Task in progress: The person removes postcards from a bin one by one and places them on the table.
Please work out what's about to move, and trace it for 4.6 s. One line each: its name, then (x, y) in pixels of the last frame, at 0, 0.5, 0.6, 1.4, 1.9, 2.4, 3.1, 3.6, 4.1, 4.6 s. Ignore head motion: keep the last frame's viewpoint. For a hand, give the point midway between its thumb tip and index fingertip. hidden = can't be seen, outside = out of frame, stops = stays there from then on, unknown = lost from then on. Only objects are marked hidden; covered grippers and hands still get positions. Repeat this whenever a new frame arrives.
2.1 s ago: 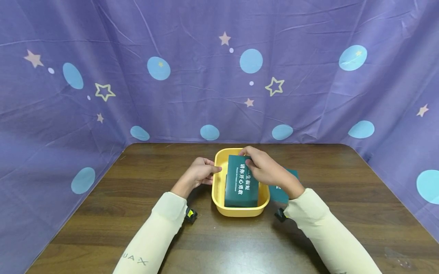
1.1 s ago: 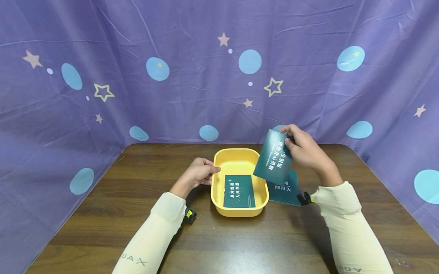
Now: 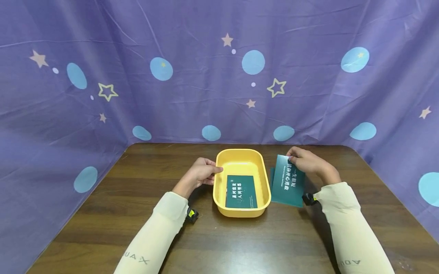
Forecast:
right hand: (283, 158) (277, 170) (278, 171) (278, 174) (277, 175) (274, 168) (250, 156) (234, 171) (232, 180) (234, 186)

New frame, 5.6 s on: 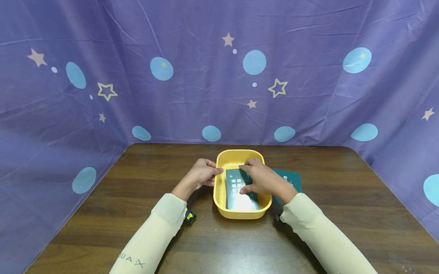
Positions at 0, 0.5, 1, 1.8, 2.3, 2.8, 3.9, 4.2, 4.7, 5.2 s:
green postcard with white text and small star: (242, 190) (243, 187) (244, 179) (269, 154) (295, 148) (297, 164) (288, 183) (288, 186) stops
right hand: (234, 180) (239, 169) (245, 159) (280, 135) (307, 128) (304, 145) (283, 171) (280, 174) stops

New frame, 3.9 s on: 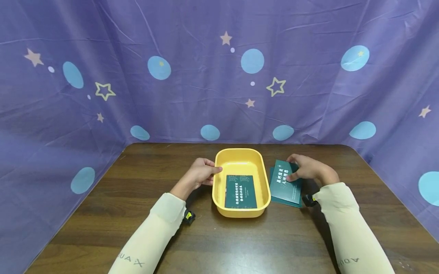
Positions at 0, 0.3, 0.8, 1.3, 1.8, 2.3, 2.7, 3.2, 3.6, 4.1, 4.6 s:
right hand: (281, 170) (279, 172) (277, 174) (277, 174) (272, 159) (254, 155) (237, 167) (232, 180) (232, 185) stops

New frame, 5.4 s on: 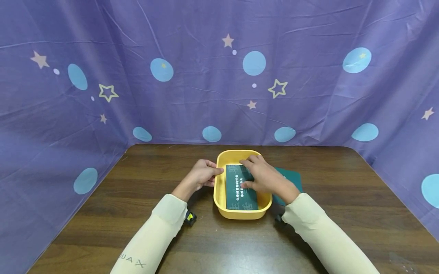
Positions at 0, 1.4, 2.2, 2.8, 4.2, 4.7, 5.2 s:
green postcard with patterned corners: (241, 187) (251, 172) (280, 150) (289, 158) (287, 181) (288, 188) (288, 188)
right hand: (235, 174) (252, 153) (288, 132) (296, 139) (280, 170) (279, 177) (278, 177)

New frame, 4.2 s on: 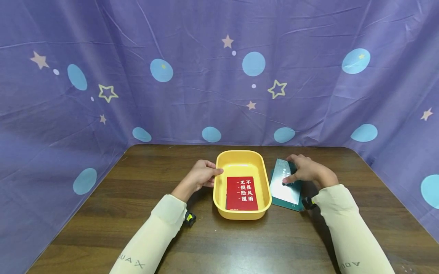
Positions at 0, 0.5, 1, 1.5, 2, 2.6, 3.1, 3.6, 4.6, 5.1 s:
right hand: (280, 170) (278, 178) (278, 177) (277, 176) (264, 160) (242, 166) (235, 179) (234, 187) (235, 189) (236, 182)

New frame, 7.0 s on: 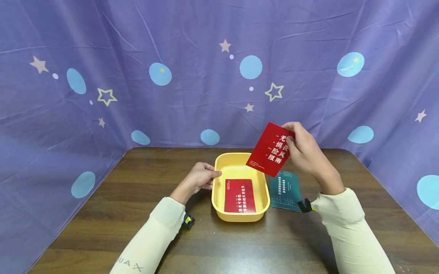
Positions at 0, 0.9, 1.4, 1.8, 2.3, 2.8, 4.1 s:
red postcard with large white Chinese characters: (272, 149) (288, 156) (285, 172) (285, 179) (284, 182) (286, 188) (286, 189)
right hand: (281, 133) (294, 138) (287, 152) (283, 159) (278, 171) (278, 177) (270, 165)

